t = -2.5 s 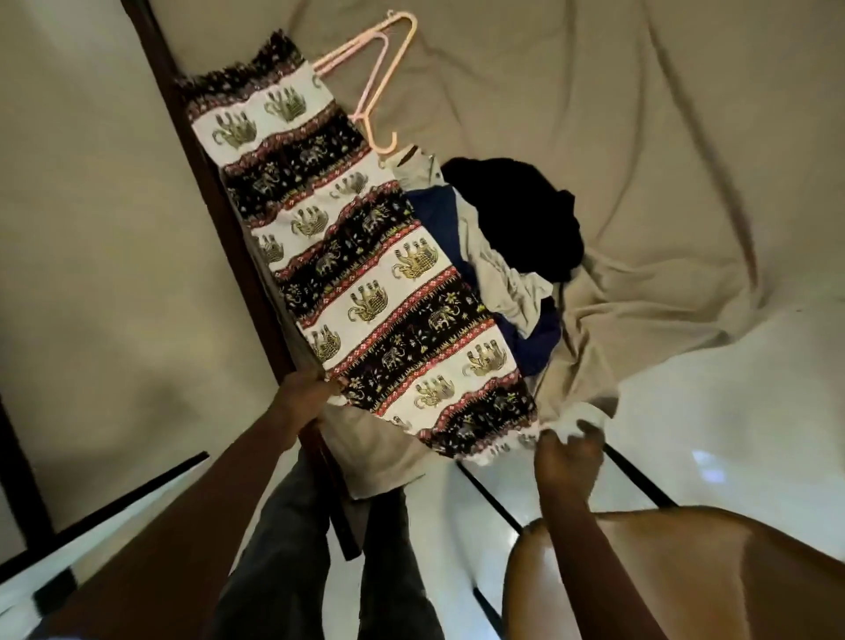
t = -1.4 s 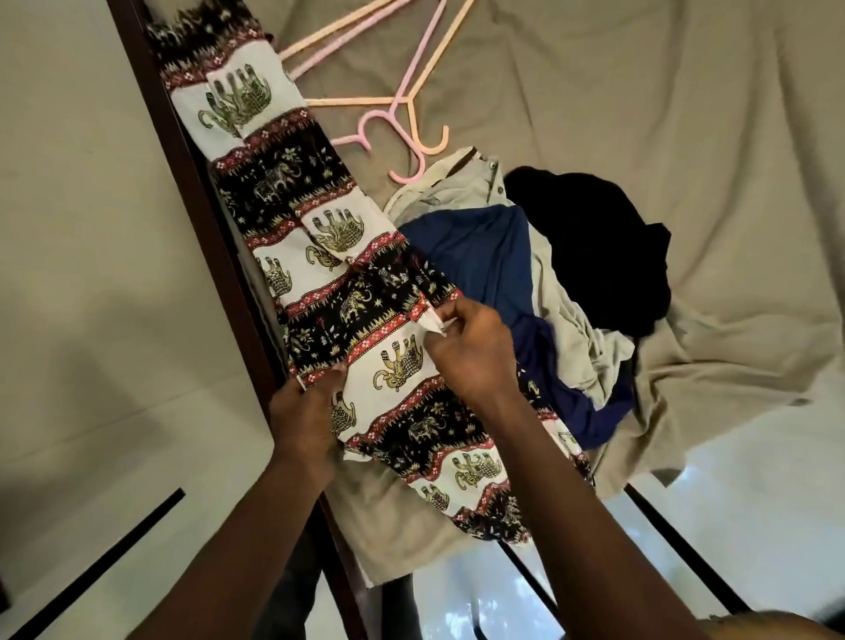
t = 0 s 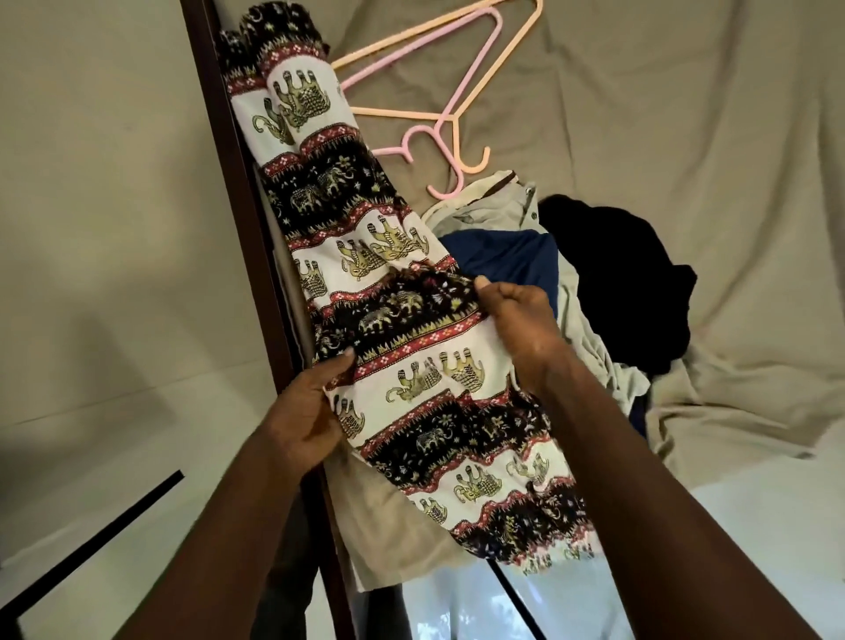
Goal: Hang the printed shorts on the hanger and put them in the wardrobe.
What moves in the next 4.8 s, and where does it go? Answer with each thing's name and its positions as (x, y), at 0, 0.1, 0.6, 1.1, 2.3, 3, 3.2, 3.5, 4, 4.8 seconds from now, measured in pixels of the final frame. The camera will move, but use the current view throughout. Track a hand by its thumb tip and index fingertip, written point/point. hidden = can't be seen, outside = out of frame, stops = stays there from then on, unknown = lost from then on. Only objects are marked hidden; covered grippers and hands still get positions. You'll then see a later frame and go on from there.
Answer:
elephant-print shorts: (389, 317) (407, 320) outside hidden hidden hidden hidden hidden hidden hidden
right hand: (476, 279)/(463, 306) (508, 280)/(492, 305) outside unknown

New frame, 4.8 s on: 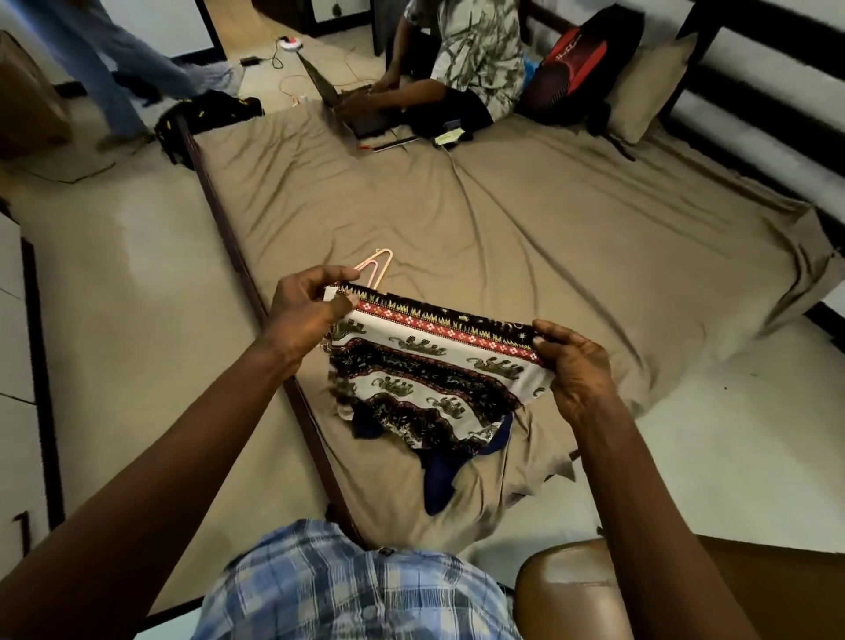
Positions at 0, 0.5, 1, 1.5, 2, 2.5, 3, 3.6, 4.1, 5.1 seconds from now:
elephant-print shorts: (429, 367) (486, 383) (461, 371) (408, 368) (421, 383) stops
pink plastic hanger: (367, 272) (367, 272) (367, 272) (367, 272) (367, 272) (323, 286) (364, 329) (446, 407) (459, 419) (474, 423)
left hand: (353, 305)/(358, 278) (414, 356)/(414, 341) (378, 342)/(373, 334) (329, 349)/(329, 343) (327, 322)/(326, 313) (325, 328)/(326, 323) (329, 360)/(333, 358) (394, 435)/(404, 433) (397, 445)/(407, 447) (418, 450)/(422, 446)
right hand: (530, 349)/(532, 331) (598, 340)/(610, 323) (515, 283)/(511, 270) (419, 303)/(415, 297) (399, 357)/(414, 345) (401, 357)/(414, 345) (432, 356)/(449, 345) (474, 448)/(484, 448) (484, 439)/(487, 442) (475, 442)/(525, 429)

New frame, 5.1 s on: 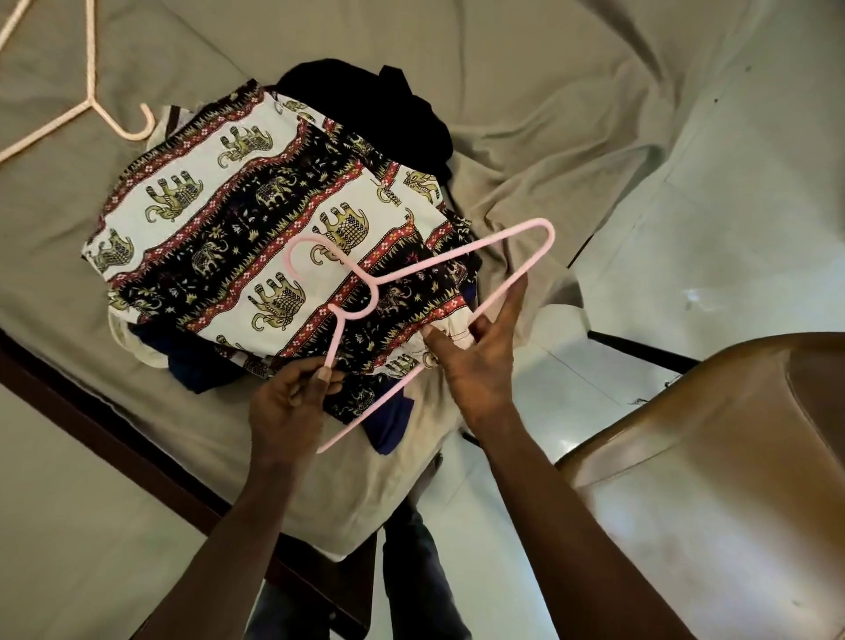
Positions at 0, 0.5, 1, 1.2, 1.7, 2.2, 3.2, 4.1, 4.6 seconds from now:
pink plastic hanger: (409, 317) (405, 314) (366, 283) (369, 281) (352, 267) (290, 217) (132, 125) hidden hidden
left hand: (323, 373)/(328, 362) (329, 371)/(336, 365) (299, 358)/(314, 353) (299, 351)/(315, 349) (273, 337)/(290, 332) (191, 286)/(209, 285) (48, 176)/(72, 179) unknown
right hand: (424, 325)/(514, 266) (421, 314)/(442, 299) (419, 273)/(421, 276) (403, 313)/(422, 289) (421, 309)/(428, 284) (422, 276)/(491, 236) (301, 157)/(343, 155) unknown

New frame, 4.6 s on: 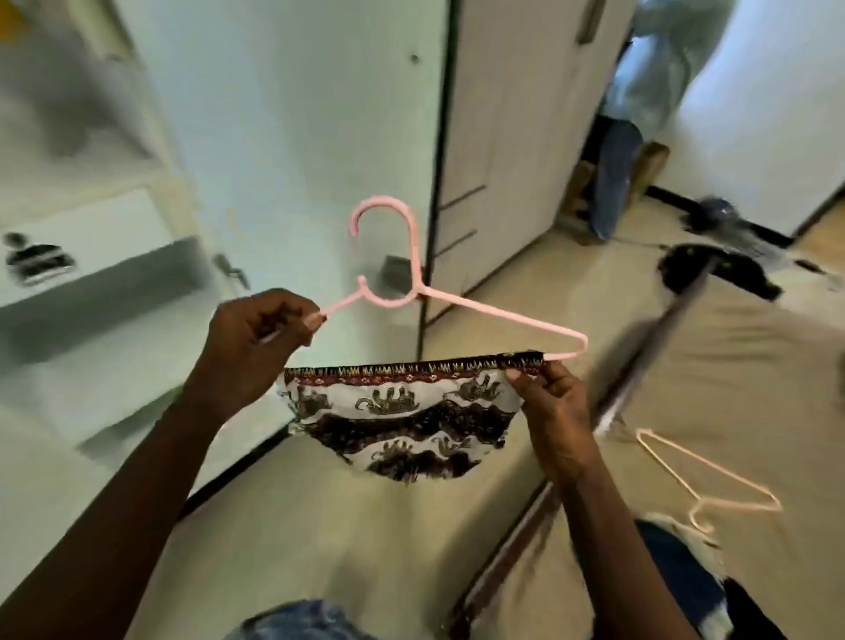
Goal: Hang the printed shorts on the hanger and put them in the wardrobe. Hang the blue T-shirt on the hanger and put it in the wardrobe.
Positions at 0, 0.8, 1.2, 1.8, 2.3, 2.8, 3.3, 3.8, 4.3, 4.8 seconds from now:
elephant-print shorts: (409, 416) outside outside outside outside outside outside outside hidden hidden
pink plastic hanger: (422, 323) outside hidden hidden hidden hidden hidden hidden hidden hidden
left hand: (321, 322)/(322, 326) outside outside outside outside outside outside (88, 201)/(69, 105) (387, 498)/(416, 467) (521, 587)/(545, 559)
right hand: (509, 378)/(507, 360) outside outside unknown

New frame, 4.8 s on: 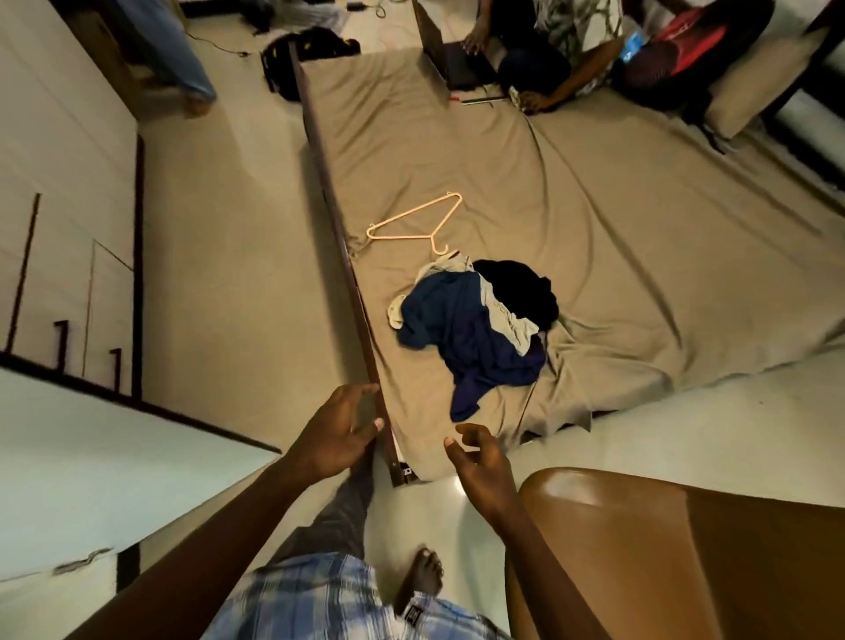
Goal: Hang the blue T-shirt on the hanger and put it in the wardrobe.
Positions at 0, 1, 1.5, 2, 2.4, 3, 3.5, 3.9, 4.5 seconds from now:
navy blue T-shirt: (486, 356) (480, 345) (495, 325) (510, 273) (520, 241) (470, 249) (496, 261) (557, 299) (583, 301)
left hand: (379, 422)/(376, 387) (463, 343)/(451, 326) (486, 297)/(487, 317) (513, 262)/(517, 261) (528, 177)/(546, 172) (541, 111)/(552, 130) (590, 109)/(572, 142) (575, 194)/(588, 203) (514, 171)/(543, 137)
right hand: (448, 440)/(457, 430) (480, 348)/(492, 348) (507, 315)/(504, 310) (536, 256)/(533, 244) (558, 192)/(571, 182) (559, 160)/(551, 151) (575, 157)/(585, 156) (688, 213)/(700, 177) (693, 301)/(680, 311)

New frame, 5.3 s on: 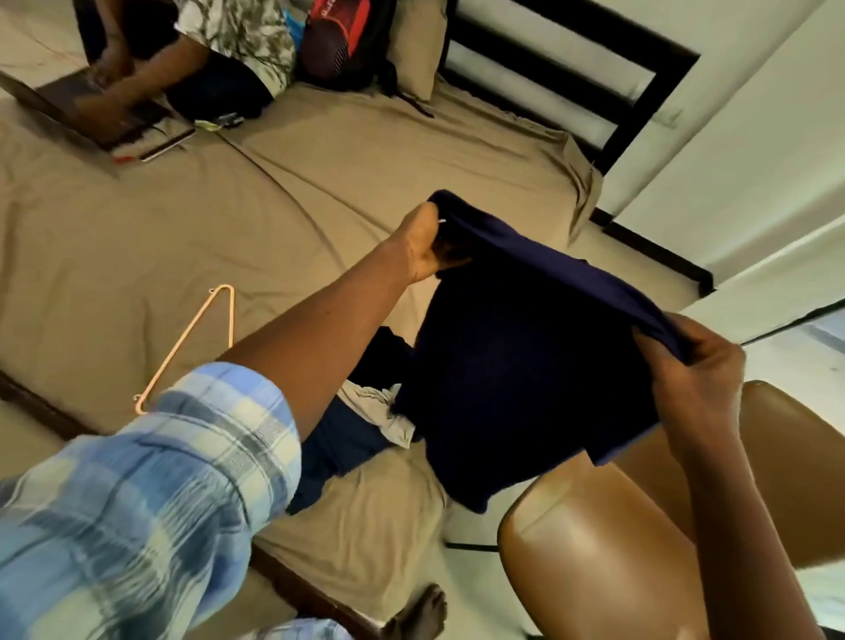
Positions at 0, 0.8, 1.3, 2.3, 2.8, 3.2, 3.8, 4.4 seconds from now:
peach plastic hanger: (195, 340) (195, 340) (195, 340) (170, 454) (183, 527) (184, 518) (212, 447) (219, 429)
navy blue T-shirt: (535, 356) (340, 405) (328, 406) (333, 413) (329, 415) (323, 418) (321, 410) (316, 406)
left hand: (444, 218)/(466, 217) (235, 421)/(237, 394) (195, 414)/(183, 391) (138, 519)/(154, 510) (141, 588)/(153, 568) (143, 571)/(154, 553) (206, 471)/(216, 462) (222, 449)/(230, 440)
right hand: (639, 332)/(634, 310) (284, 524)/(280, 491) (254, 443)/(259, 423) (259, 436)/(262, 429) (265, 444)/(271, 439) (258, 447)/(261, 445) (266, 438)/(264, 431) (273, 452)/(273, 457)

